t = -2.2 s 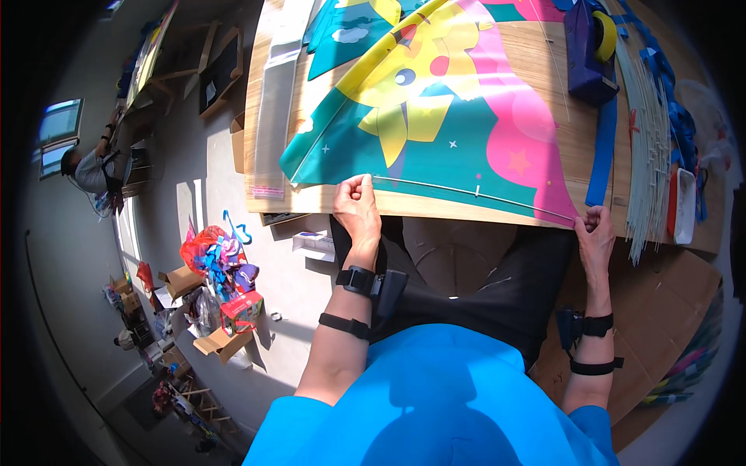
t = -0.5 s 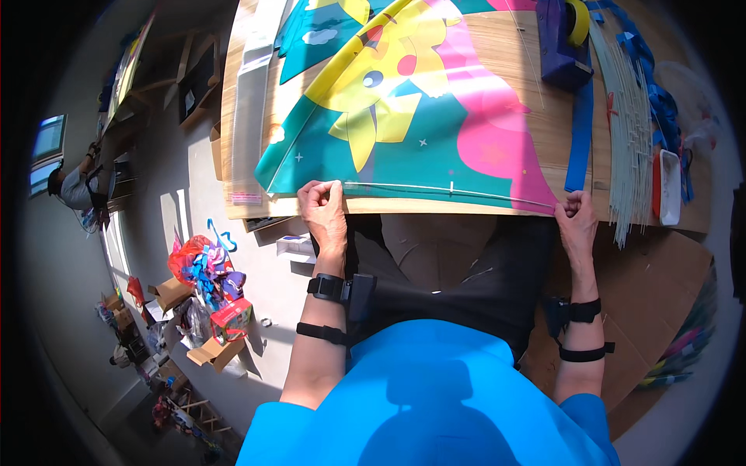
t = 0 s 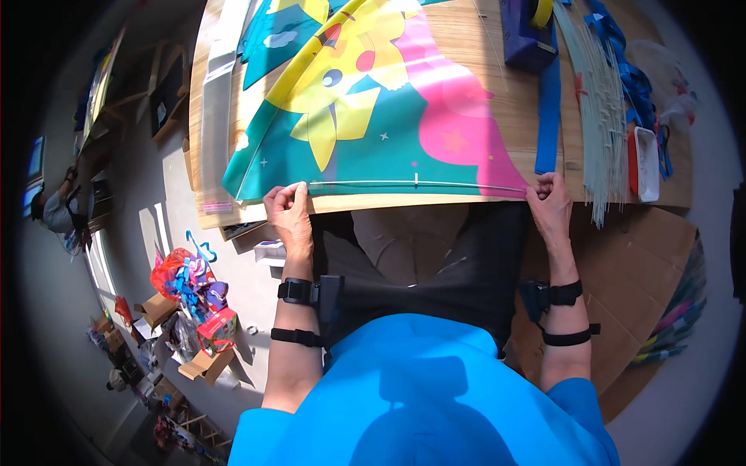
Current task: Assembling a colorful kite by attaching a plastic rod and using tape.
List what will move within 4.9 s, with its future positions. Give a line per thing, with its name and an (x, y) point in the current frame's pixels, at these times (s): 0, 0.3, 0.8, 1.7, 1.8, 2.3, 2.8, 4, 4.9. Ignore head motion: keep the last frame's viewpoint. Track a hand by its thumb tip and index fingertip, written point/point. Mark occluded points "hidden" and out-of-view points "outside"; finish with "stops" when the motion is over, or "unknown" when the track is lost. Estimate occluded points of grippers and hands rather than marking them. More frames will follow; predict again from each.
left hand: (305, 184)/(301, 185) (299, 183)/(302, 188) (297, 192)/(283, 164) (308, 185)/(278, 162) stops
right hand: (531, 188)/(542, 181) (534, 189)/(543, 181) (533, 187)/(543, 179) (535, 188)/(545, 179) (535, 188)/(545, 178) (530, 188)/(540, 178) (529, 189)/(539, 179) (529, 192)/(539, 183) (531, 227)/(532, 200)

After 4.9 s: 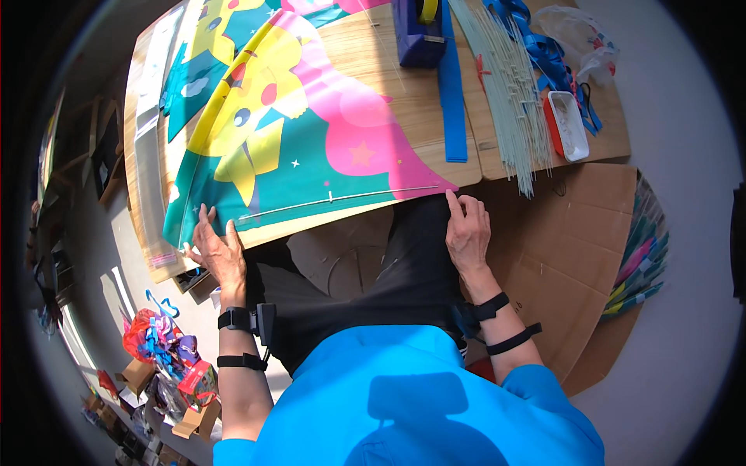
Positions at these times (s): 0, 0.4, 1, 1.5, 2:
colorful Pikachu kite sheet: (286, 130) (284, 131) (277, 134) (264, 141) (260, 143)
right hand: (456, 214)/(451, 188) (437, 200)/(435, 179) (260, 208)/(257, 203) (248, 210)/(244, 205) (250, 209)/(246, 205)

